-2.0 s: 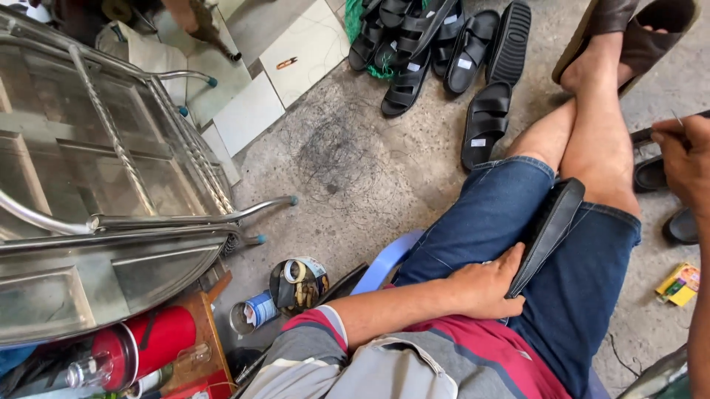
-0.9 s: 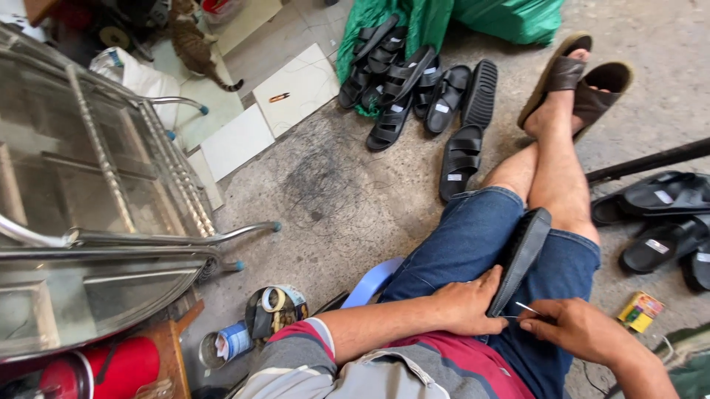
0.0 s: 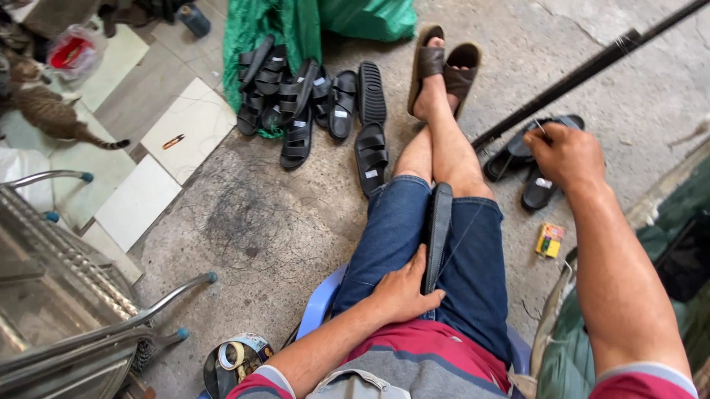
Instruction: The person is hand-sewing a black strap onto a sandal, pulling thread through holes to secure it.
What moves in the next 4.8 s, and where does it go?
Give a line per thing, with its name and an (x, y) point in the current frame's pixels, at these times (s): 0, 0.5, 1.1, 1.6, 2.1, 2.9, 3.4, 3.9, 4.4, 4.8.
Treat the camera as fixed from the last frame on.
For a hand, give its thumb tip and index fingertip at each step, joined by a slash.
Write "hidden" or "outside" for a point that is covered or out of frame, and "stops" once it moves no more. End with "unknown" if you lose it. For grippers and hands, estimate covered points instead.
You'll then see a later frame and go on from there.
sewing awl: (543, 131) hidden hidden hidden (450, 299) (447, 288) hidden hidden hidden (437, 286)
thin sewing thread: (472, 222) (461, 219) (467, 227) (469, 250) (489, 262) (450, 302) (449, 302) hidden hidden hidden
left hand: (443, 294)/(422, 244) (441, 295)/(422, 245) (444, 293)/(423, 244) (434, 303)/(426, 247) (435, 300)/(437, 247) (434, 299)/(437, 249) (433, 299)/(437, 248) (434, 300)/(438, 251) (439, 300)/(440, 250) (426, 293)/(431, 259)
right hand: (528, 140)/(531, 136) (512, 115)/(518, 115) (541, 92)/(542, 98) (572, 162)/(577, 146) (454, 309)/(449, 302) (466, 297)/(448, 288) (468, 298)/(446, 289) (468, 306)/(447, 293) (458, 300)/(447, 293) (450, 294)/(445, 285)

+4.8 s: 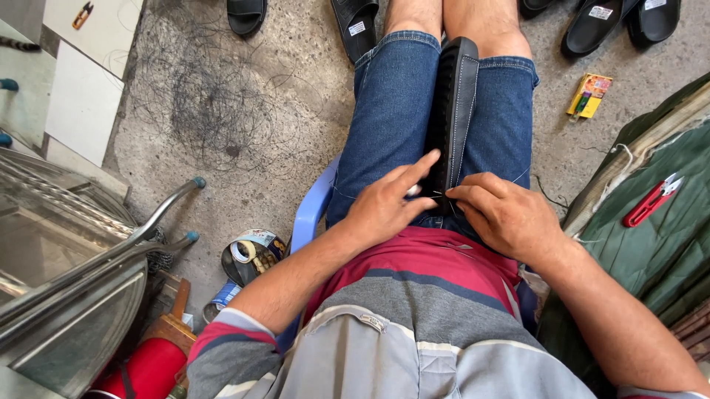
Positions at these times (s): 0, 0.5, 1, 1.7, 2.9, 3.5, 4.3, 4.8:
sewing awl: (444, 195) hidden hidden (500, 210) (467, 197) (470, 195) (474, 192) hidden
thin sewing thread: hidden (451, 208) (451, 208) (472, 202) (458, 200) (436, 207) (454, 195) (418, 193)
left hand: (430, 204)/(436, 162) (425, 206)/(434, 199) (417, 202)/(450, 162) (455, 198)/(459, 189) (417, 205)/(429, 175) (399, 281)/(413, 292) (407, 203)/(422, 173) (427, 203)/(434, 152)
right hand: (459, 203)/(454, 194) (459, 203)/(445, 190) (472, 208)/(448, 185) (502, 224)/(490, 176) (478, 201)/(472, 186) (450, 183)/(448, 174) (463, 208)/(458, 190) (474, 203)/(453, 190)

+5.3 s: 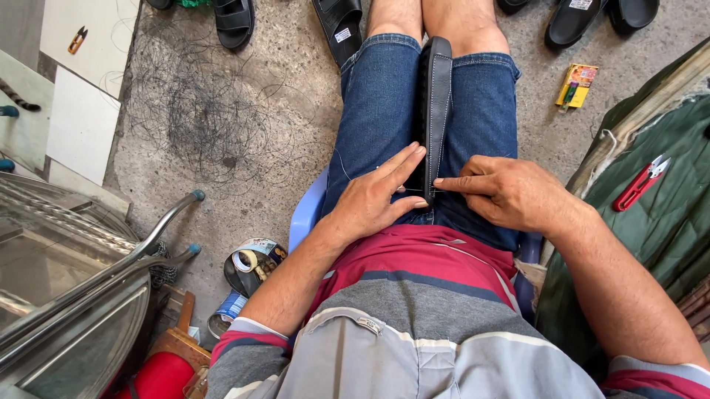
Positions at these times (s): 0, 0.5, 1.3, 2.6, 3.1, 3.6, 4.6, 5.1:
sewing awl: hidden hidden (437, 186) hidden (487, 177) (481, 177) (470, 176) (470, 173)
thin sewing thread: (408, 190) (384, 184) (348, 175) (466, 179) (467, 181) (447, 190) (435, 190) (420, 189)
left hand: (423, 203)/(423, 150) (429, 201)/(432, 149) (443, 204)/(438, 145) (420, 194)/(446, 160) (453, 193)/(453, 177) (433, 201)/(436, 193) (406, 207)/(416, 204) (415, 199)/(421, 166)
right hand: (467, 196)/(437, 186) (467, 202)/(442, 188) (458, 191)/(450, 181) (511, 187)/(483, 146) (492, 197)/(475, 150) (456, 182)/(459, 186) (445, 173)/(444, 165) (441, 170)/(442, 163)

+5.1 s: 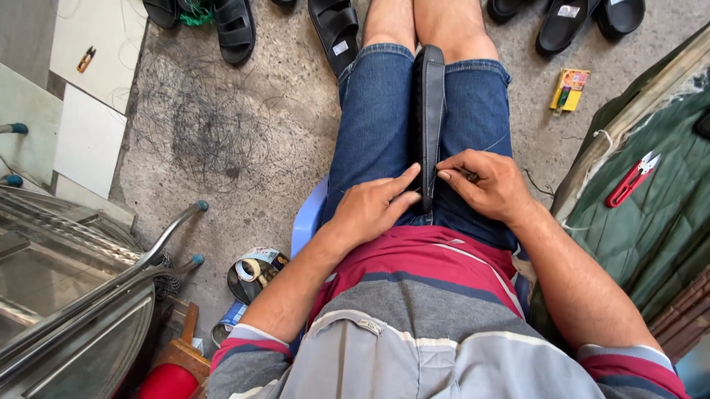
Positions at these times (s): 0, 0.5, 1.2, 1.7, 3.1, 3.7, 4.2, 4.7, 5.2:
sewing awl: (468, 174) (463, 187) hidden hidden (434, 183) (434, 181) (440, 184) (464, 191) (491, 199)
thin sewing thread: (419, 191) (397, 189) (414, 187) (414, 188) (409, 193) (418, 185) (422, 185) (457, 183) (449, 178)
left hand: (415, 200)/(420, 169) (344, 163)/(350, 183) (429, 202)/(425, 146) (428, 203)/(426, 146) (388, 203)/(393, 196) (418, 197)/(425, 188) (415, 199)/(418, 175) (409, 191)/(437, 161) (436, 187)/(439, 182)
right hand: (440, 172)/(441, 165) (479, 203)/(461, 181) (465, 188)/(439, 180) (465, 189)/(441, 181) (449, 191)/(435, 185) (449, 191)/(432, 172) (449, 194)/(436, 165) (504, 189)/(475, 143) (487, 209)/(470, 161)

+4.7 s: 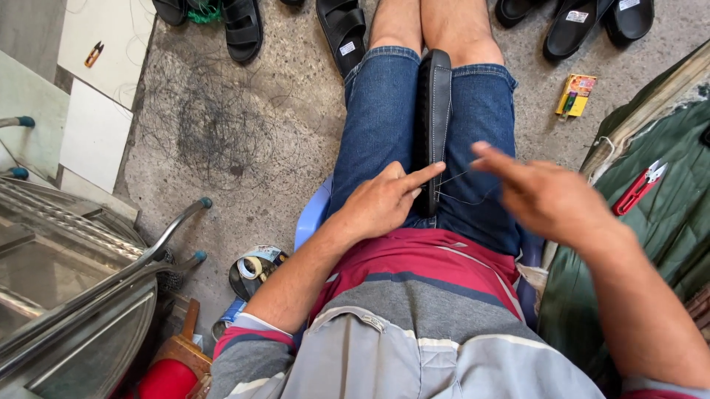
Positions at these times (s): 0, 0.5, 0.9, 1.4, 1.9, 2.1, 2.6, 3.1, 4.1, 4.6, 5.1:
sewing awl: (467, 197) (494, 206) (477, 197) (460, 187) hidden hidden hidden (469, 176) hidden hidden hidden
thin sewing thread: (460, 188) (453, 184) (444, 185) (432, 185) (421, 186) (465, 181) (492, 141) (467, 135) (461, 128) stops
left hand: (413, 196)/(441, 166) (440, 192)/(442, 187) (426, 197)/(431, 193) (427, 207)/(433, 201) (424, 214)/(430, 209) (417, 212)/(426, 195) (409, 226)/(418, 232) (419, 201)/(419, 165) (423, 201)/(419, 147) (427, 201)/(424, 148) (432, 199)/(430, 148)
right hand: (507, 197)/(479, 150) (489, 216)/(474, 168) (448, 195)/(455, 206) (445, 200)/(446, 199) (561, 136)/(569, 157) (608, 113)/(616, 91) (443, 176)/(441, 169) (441, 174)/(440, 168) (466, 197)/(443, 180) (465, 186)/(444, 178) (470, 196)/(443, 185)

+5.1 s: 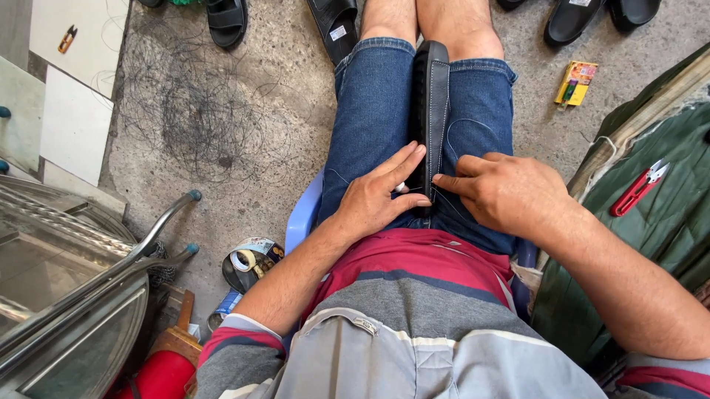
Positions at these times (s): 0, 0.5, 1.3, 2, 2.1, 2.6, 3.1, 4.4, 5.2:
sewing awl: hidden hidden (436, 183) (436, 181) (437, 183) hidden hidden hidden (465, 176)
thin sewing thread: (457, 126) (453, 125) (399, 193) (415, 183) (420, 185) (462, 172) (472, 126) (463, 171) (439, 184)
left hand: (426, 200)/(424, 146) (430, 198)/(425, 145) (370, 211)/(374, 206) (404, 184)/(399, 165) (414, 195)/(412, 172) (411, 188)/(443, 169) (446, 189)/(449, 174) (401, 193)/(412, 172) (425, 204)/(418, 163)
right hand: (465, 196)/(438, 185) (451, 187)/(440, 184) (451, 189)/(434, 178) (452, 192)/(432, 167) (450, 192)/(433, 166) (512, 190)/(480, 145) (503, 192)/(476, 148) (518, 160)/(509, 135) (441, 170)/(441, 162)

